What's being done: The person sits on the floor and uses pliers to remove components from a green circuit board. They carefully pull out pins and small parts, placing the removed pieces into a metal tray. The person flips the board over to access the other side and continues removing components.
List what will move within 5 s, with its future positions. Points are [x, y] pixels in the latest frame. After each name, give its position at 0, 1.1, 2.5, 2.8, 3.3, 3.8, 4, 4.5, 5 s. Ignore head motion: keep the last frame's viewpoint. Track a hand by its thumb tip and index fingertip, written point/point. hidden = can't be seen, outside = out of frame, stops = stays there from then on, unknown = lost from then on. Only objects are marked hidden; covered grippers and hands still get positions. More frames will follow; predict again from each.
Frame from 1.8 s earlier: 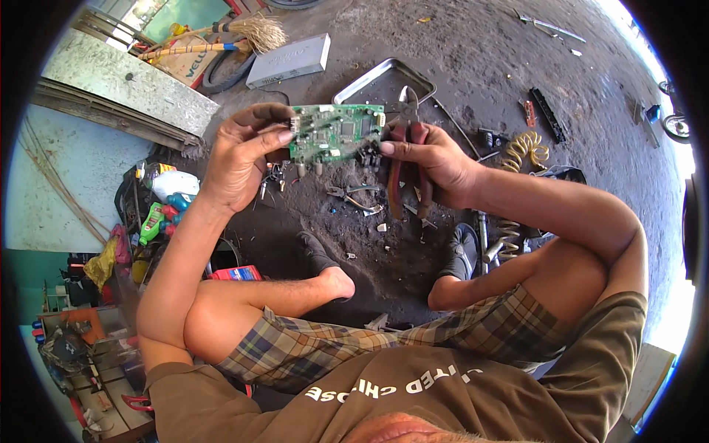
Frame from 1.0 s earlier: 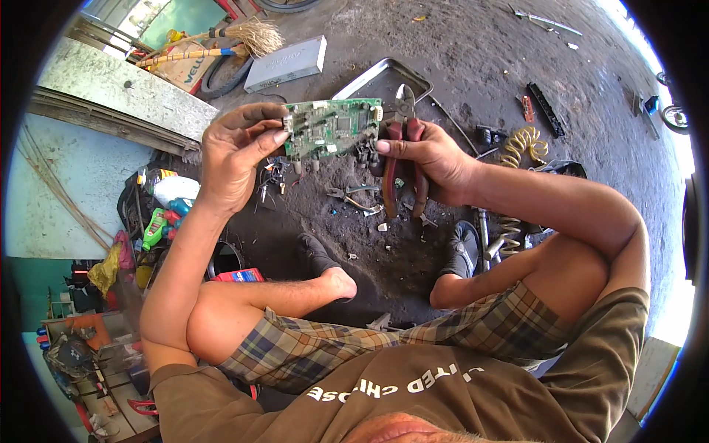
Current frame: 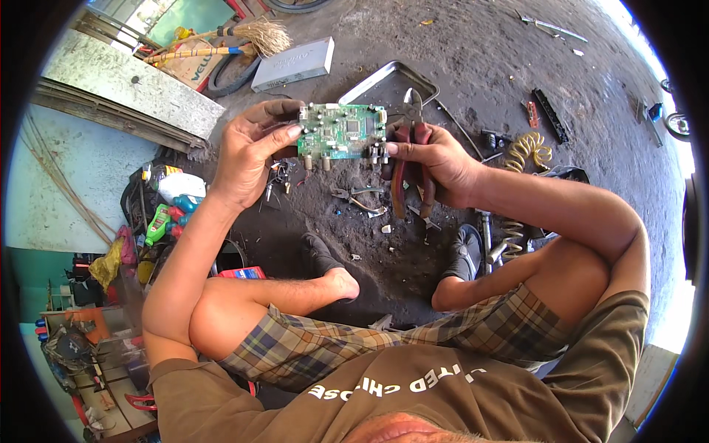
green circuit board: [342, 133] [352, 144] [372, 169] [363, 156] [353, 138] [343, 153] [338, 158] [330, 165] [333, 167]
red-handled cutting pliers: [412, 152] [417, 147] [411, 163] [416, 156] [415, 157] [402, 186] [404, 186] [398, 200] [405, 196]
small silver heat sink: [302, 113] [314, 140] [354, 162] [330, 156] [324, 137] [319, 118] [320, 122] [330, 126] [331, 132]
left hand: [295, 129]/[300, 109] [320, 164]/[328, 121] [353, 188]/[356, 158] [335, 176]/[344, 141] [310, 132]/[329, 124] [310, 138]/[324, 128] [308, 139]/[324, 135] [316, 136]/[331, 134] [315, 142]/[334, 131]
right hand: [388, 148]/[398, 150] [397, 119]/[400, 131] [388, 133]/[395, 156] [394, 133]/[398, 145] [383, 140]/[396, 149] [370, 166]/[374, 176] [372, 165]/[378, 175] [360, 191]/[376, 199] [374, 181]/[385, 193]

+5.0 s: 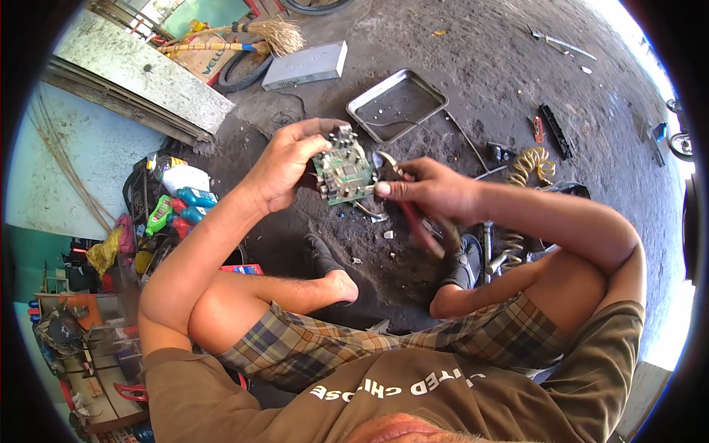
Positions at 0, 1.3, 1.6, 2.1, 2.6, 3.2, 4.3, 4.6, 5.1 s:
green circuit board: [343, 169] [344, 174] [365, 145] [361, 138] [356, 137] [353, 138] stops
red-handled cutting pliers: [412, 202] [400, 261] stops
red-handled screwdriver: hidden [456, 201] [476, 113] [409, 137] [400, 141] [396, 143] stops
small silver heat sink: [343, 134] [335, 142] [340, 110] [334, 102] [329, 103] stops
left hand: [327, 143]/[346, 133] [337, 155]/[351, 136] [348, 125]/[353, 106] [352, 116]/[354, 98] [347, 116]/[347, 99] stops
right hand: [383, 185]/[392, 198] [463, 201]/[461, 193] [479, 126]/[477, 124] [418, 151]/[406, 130] [407, 153]/[395, 131] [405, 151]/[385, 134] [401, 160]/[383, 130] stops

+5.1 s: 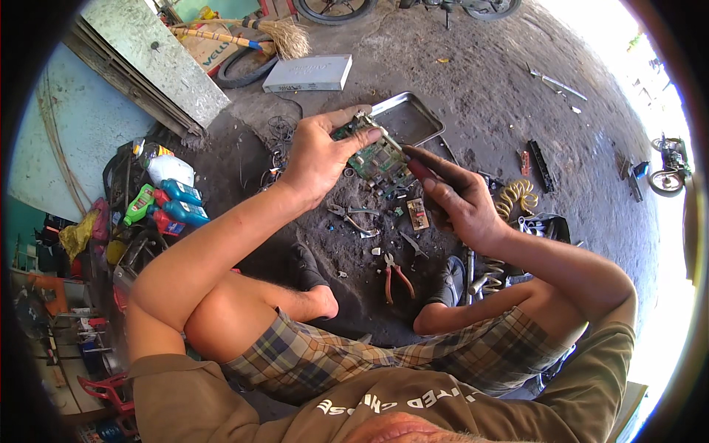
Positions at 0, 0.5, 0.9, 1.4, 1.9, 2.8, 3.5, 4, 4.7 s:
red-handled screwdriver: [417, 167] [416, 164] [424, 149] [432, 145] [432, 155] [430, 151] [432, 152] [429, 153] [426, 158]
left hand: [379, 134]/[375, 117] [385, 144]/[382, 128] [383, 127]/[378, 117] [359, 121]/[378, 121] [359, 119]/[374, 117] [361, 128]/[375, 126] stops
right hand: [427, 184]/[410, 155] [422, 191]/[410, 151] [440, 161]/[434, 140] [440, 155]/[444, 145] [443, 154]/[438, 147] [447, 146]/[442, 149] [452, 146]/[444, 155] [449, 147]/[440, 153] [436, 158]/[433, 158]

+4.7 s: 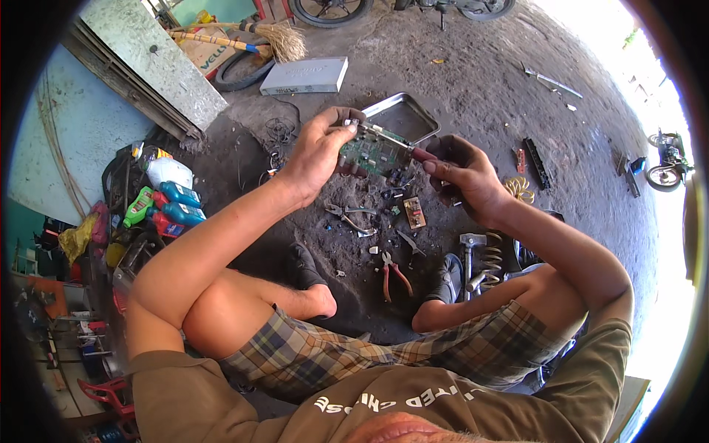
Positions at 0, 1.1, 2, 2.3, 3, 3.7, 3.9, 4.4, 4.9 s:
green circuit board: [374, 152] [377, 168] [382, 193] [385, 198] [394, 193] [391, 188] [381, 185] [369, 189] [375, 169]
red-handled screwdriver: [420, 154] [418, 173] [426, 215] [426, 221] [447, 218] [441, 215] [459, 203] [445, 144] [441, 202]
small silver heat sink: [351, 123] [357, 138] [376, 161] [378, 166] [381, 161] [378, 158] [367, 159] [359, 163] [359, 144]
left hand: [355, 126]/[366, 121] [356, 143]/[373, 134] [378, 168]/[393, 161] [383, 174]/[398, 167] [388, 171]/[397, 159] [375, 168]/[383, 152] [366, 169]/[372, 154] [358, 173]/[365, 160] [358, 155]/[364, 138]
right hand: [430, 153]/[427, 154] [418, 178]/[418, 157] [406, 194]/[410, 191] [405, 196]/[411, 193] [402, 173]/[401, 167] [401, 161]/[397, 162] [416, 139]/[413, 142] [401, 95]/[411, 100] [391, 152]/[393, 166]

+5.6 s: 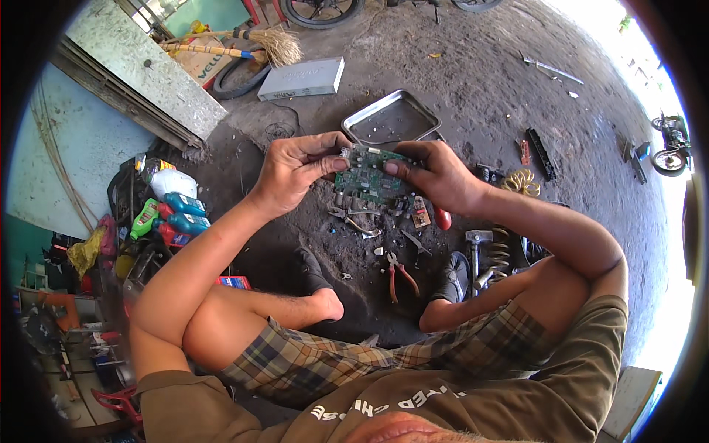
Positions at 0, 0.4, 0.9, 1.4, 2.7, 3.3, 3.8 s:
green circuit board: [372, 177] [363, 167] [371, 172] [371, 182] [344, 185] [345, 184] [349, 181]
red-handled screwdriver: [441, 212] [429, 215] hidden hidden [404, 246] [408, 238] [419, 231]
small silver heat sink: [346, 155] [339, 149] [358, 169] [366, 180] [350, 150] [343, 144] [345, 147]
left hand: [343, 163]/[351, 145] [337, 155]/[341, 134] [363, 184]/[364, 154] [369, 192]/[366, 163] [340, 138]/[345, 160] [335, 134]/[347, 149] [340, 132]/[347, 152]
right hand: [386, 168]/[391, 164] [378, 168]/[383, 162] [373, 187]/[366, 173] [360, 201]/[359, 194] [341, 212]/[342, 211] [346, 210]/[351, 209] [353, 205]/[358, 200]

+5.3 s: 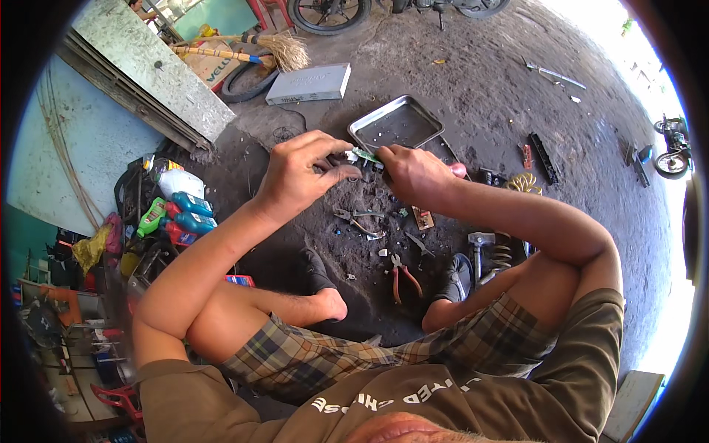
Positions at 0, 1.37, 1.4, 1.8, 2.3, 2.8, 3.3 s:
green circuit board: [367, 162] [354, 188] [355, 188] [353, 188] [345, 169] [375, 141] [376, 150]
red-handled screwdriver: [455, 171] [440, 222] [440, 224] [432, 237] [429, 231] [430, 208] [426, 212]
small silver heat sink: [350, 156] [337, 166] [336, 165] [337, 161] [330, 148] [324, 140] [325, 138]
left hand: [351, 167]/[349, 149] [339, 164]/[316, 174] [339, 162]/[316, 173] [338, 157]/[319, 173] [328, 141]/[321, 164] [314, 137]/[332, 143] [320, 151]/[325, 131]
right hand: [392, 177]/[388, 162] [375, 211]/[373, 197] [375, 210]/[373, 197] [362, 212]/[373, 200] [357, 197]/[367, 189] [378, 168]/[390, 166] [380, 173]/[388, 171]

